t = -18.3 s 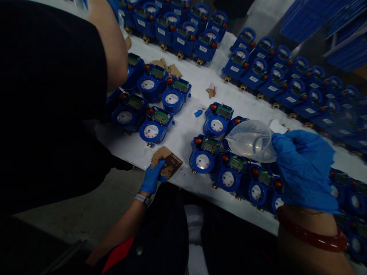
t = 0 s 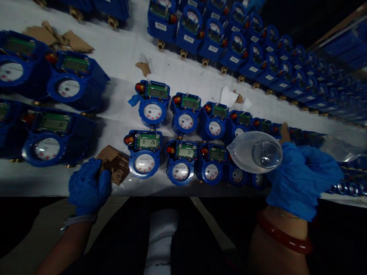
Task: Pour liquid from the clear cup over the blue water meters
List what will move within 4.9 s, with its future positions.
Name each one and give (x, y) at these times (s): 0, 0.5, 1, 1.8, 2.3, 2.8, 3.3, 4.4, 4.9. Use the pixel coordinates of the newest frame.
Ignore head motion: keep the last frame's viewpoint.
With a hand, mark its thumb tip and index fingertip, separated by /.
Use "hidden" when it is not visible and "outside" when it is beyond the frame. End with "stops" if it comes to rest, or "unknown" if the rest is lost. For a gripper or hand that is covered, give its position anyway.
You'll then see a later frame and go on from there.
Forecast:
right hand: (281, 147)/(286, 165) (280, 148)/(281, 161) (281, 147)/(281, 158) (283, 147)/(284, 157) (283, 148)/(285, 159) (286, 147)/(287, 160) (286, 148)/(287, 161) (289, 148)/(291, 162) (292, 149)/(293, 163)

